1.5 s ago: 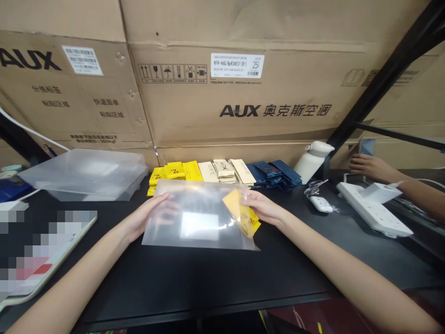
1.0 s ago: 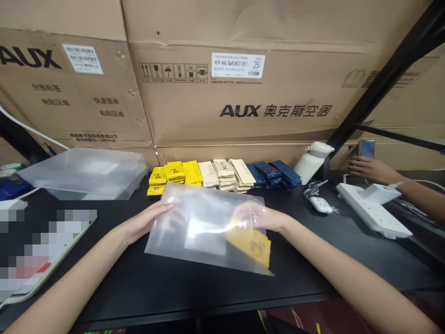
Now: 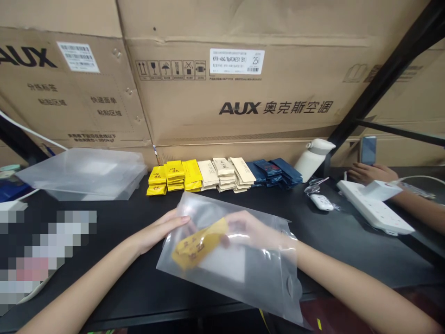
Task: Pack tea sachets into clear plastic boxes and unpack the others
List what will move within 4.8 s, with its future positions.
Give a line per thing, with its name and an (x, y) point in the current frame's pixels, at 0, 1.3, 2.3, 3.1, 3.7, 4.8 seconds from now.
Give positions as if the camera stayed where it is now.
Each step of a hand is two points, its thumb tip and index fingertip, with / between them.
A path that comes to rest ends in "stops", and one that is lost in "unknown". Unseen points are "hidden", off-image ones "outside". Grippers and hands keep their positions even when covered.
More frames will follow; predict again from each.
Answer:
clear plastic box: (229, 255) (242, 265) (242, 267) (241, 267) (242, 268) (237, 256)
yellow tea sachet: (200, 244) (183, 255) (182, 256) (180, 256) (179, 256) (178, 251)
left hand: (189, 216)/(193, 220) (202, 226)/(205, 227) (200, 226)/(204, 226) (199, 227)/(203, 222) (200, 227)/(205, 222) (197, 219)/(200, 223)
right hand: (219, 238)/(214, 238) (213, 246)/(200, 213) (212, 241)/(207, 238) (211, 265)/(193, 252) (212, 284)/(190, 250) (217, 232)/(212, 232)

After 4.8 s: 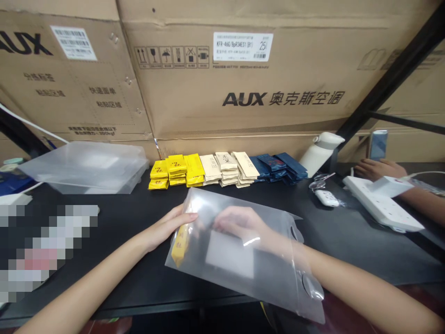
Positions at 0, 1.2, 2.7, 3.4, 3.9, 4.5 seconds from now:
clear plastic box: (240, 250) (223, 220) (218, 220) (223, 227) stops
yellow tea sachet: (180, 244) (171, 230) (171, 230) (174, 239) stops
left hand: (199, 214)/(202, 218) (186, 199)/(188, 198) (185, 200)/(189, 195) (157, 192)/(154, 176) (158, 194)/(156, 174) (156, 188)/(154, 183)
right hand: (220, 226)/(214, 227) (227, 211)/(227, 216) (242, 182)/(238, 186) (241, 184)/(236, 191) stops

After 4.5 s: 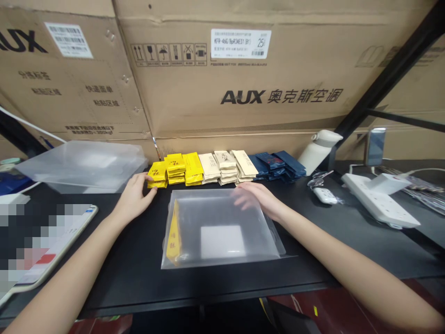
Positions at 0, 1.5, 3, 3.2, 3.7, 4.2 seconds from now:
yellow tea sachet: (157, 182) (167, 175) (166, 175) (160, 179) (168, 182) (188, 188)
left hand: (155, 187)/(153, 182) (165, 188)/(160, 188) (145, 178)/(149, 175) (144, 182)/(152, 176) (146, 183)/(155, 179) (168, 188)/(167, 184)

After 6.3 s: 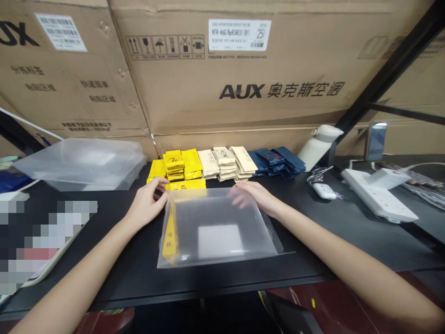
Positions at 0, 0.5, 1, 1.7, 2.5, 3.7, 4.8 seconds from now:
left hand: (170, 193)/(170, 186) (172, 191)/(170, 186) (173, 191)/(171, 186) (173, 192)/(170, 188) (175, 191)/(170, 186) (177, 191)/(169, 183) (168, 180)/(165, 179)

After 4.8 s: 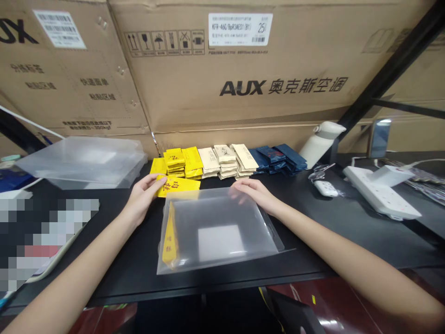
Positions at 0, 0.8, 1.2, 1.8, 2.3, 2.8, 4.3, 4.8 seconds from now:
clear plastic box: (218, 228) (217, 229) (218, 229) (223, 234) (236, 246) (243, 251) (225, 216) (226, 214)
yellow tea sachet: (170, 239) (170, 239) (170, 239) (170, 239) (207, 271) (216, 284) (177, 209) (181, 218)
yellow tea sachet: (179, 187) (176, 184) (175, 181) (197, 187) (197, 191) (197, 192) (207, 192) (219, 187)
left hand: (169, 178)/(166, 177) (165, 175)/(163, 179) (161, 174)/(161, 179) (175, 186)/(178, 187) (184, 196)/(191, 188) (188, 200)/(193, 183) (202, 211)/(200, 213) (203, 236)/(211, 212)
right hand: (232, 186)/(232, 190) (232, 186)/(231, 192) (232, 186)/(232, 193) (233, 184)/(231, 191) (240, 183)/(239, 184) (246, 184)/(242, 185) (227, 232)/(211, 197) (232, 201)/(230, 193)

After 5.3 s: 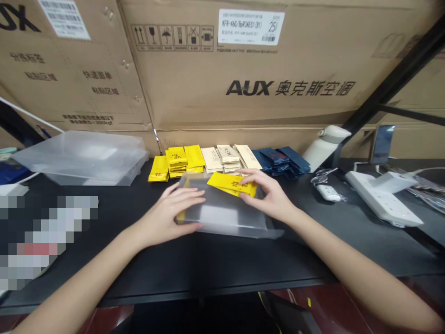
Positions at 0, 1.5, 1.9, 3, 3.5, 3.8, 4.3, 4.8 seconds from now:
clear plastic box: (225, 206) (207, 197) (208, 198) (216, 198) (249, 232) (269, 253) (251, 233) (231, 202)
yellow tea sachet: (182, 209) (168, 198) (168, 197) (172, 200) (193, 217) (200, 229) (194, 212) (186, 201)
yellow tea sachet: (232, 184) (265, 190) (254, 188) (235, 183) (219, 219) (210, 226) (202, 214) (192, 198)
left hand: (199, 225)/(207, 202) (174, 185)/(172, 176) (175, 185)/(173, 175) (179, 186)/(178, 177) (195, 210)/(200, 190) (206, 225)/(213, 196) (202, 216)/(211, 195) (174, 187)/(178, 184)
right hand: (241, 193)/(240, 186) (270, 183)/(266, 177) (267, 191)/(262, 179) (246, 186)/(240, 176) (232, 216)/(221, 209) (217, 223)/(211, 199) (223, 210)/(213, 205) (268, 175)/(276, 174)

